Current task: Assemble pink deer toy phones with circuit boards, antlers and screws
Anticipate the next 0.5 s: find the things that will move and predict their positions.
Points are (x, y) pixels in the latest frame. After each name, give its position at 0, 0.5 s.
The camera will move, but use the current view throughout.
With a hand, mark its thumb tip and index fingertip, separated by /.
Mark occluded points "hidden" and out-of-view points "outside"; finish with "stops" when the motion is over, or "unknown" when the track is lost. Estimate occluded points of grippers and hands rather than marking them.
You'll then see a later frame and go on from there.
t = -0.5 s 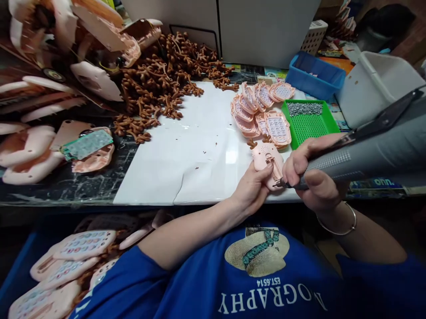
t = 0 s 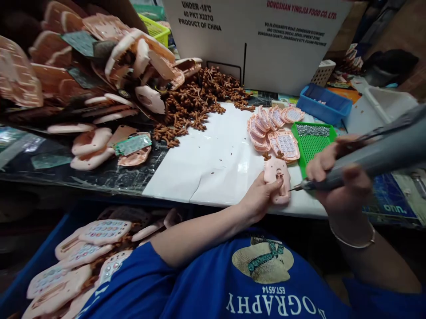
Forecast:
pink deer toy phone with antlers: (277, 180) (257, 178)
left hand: (287, 180)/(283, 172) (259, 184)/(259, 173)
right hand: (340, 164)/(343, 142) (288, 194)/(293, 185)

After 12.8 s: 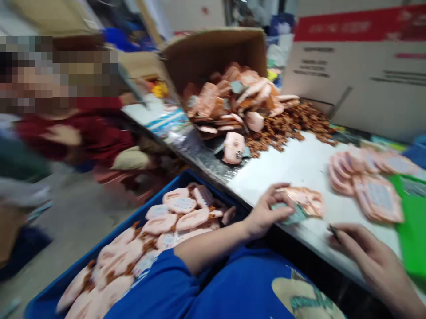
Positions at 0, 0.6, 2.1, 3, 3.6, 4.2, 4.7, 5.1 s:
open pink toy phone shell: (303, 200) (307, 198) (315, 197) (318, 203) (319, 202) (320, 201) stops
green circuit board: (290, 212) (289, 186) (311, 185) (350, 189) (343, 200) (340, 198) (336, 195) (338, 195)
left hand: (298, 214)/(292, 187) (289, 184)/(285, 168) (313, 200)/(313, 159) (322, 199)/(321, 201) (319, 203)/(318, 205) (320, 207)/(321, 208) stops

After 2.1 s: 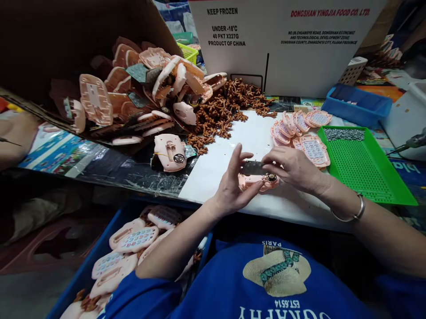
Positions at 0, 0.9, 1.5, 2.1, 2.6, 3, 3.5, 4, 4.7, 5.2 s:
open pink toy phone shell: (257, 182) (269, 180) (270, 178) (271, 177) (272, 178) stops
green circuit board: (254, 168) (288, 157) (287, 168) (284, 168) (281, 166) (282, 165) (279, 166) stops
left hand: (259, 182)/(240, 146) (271, 174)/(272, 176) (271, 179)/(271, 181) (272, 183)/(273, 182) (273, 183)/(271, 185) (273, 184)/(272, 184) stops
right hand: (263, 165)/(262, 165) (285, 164)/(287, 166) (287, 173)/(286, 173) (284, 172)/(281, 169) (282, 169)/(278, 168) (282, 168)/(279, 169) (282, 169)/(281, 172) (281, 169)/(279, 171) (281, 168)/(279, 171) (281, 167)/(283, 172)

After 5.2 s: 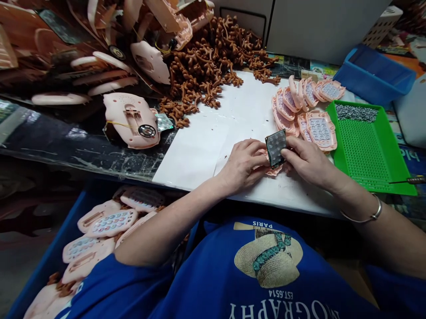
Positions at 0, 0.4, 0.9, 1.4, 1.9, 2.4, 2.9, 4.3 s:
open pink toy phone shell: (270, 165) (270, 165) (257, 163) (276, 180) (277, 181) (276, 180) (275, 179) (282, 176)
green circuit board: (276, 148) (272, 147) (264, 149) (275, 172) (277, 180) (276, 178) (275, 179) (280, 173)
left hand: (270, 169)/(271, 166) (268, 165)/(270, 163) (251, 172)/(256, 132) (275, 195)/(264, 140) (276, 197)/(266, 145) (274, 198)/(266, 147) (272, 197)/(266, 147) (275, 185)/(282, 182)
right hand: (281, 150)/(282, 155) (277, 149)/(282, 155) (270, 148)/(271, 152) (283, 165)/(274, 163) (281, 187)/(272, 171) (282, 187)/(276, 170) (283, 187)/(276, 171) unknown

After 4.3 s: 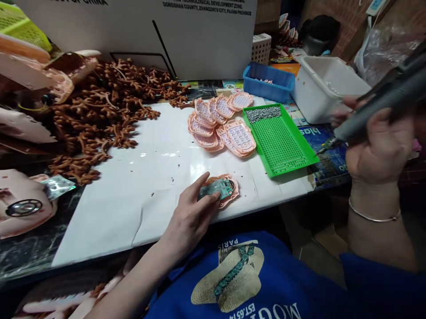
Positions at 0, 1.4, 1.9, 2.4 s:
grey electric screwdriver: hidden (332, 114) (308, 130) (303, 130)
open pink toy phone shell: (220, 191) (247, 190) stops
green circuit board: (217, 190) (247, 189) stops
left hand: (215, 204)/(221, 197) (245, 201)/(248, 200) (248, 202)/(248, 201) (249, 202)/(248, 201)

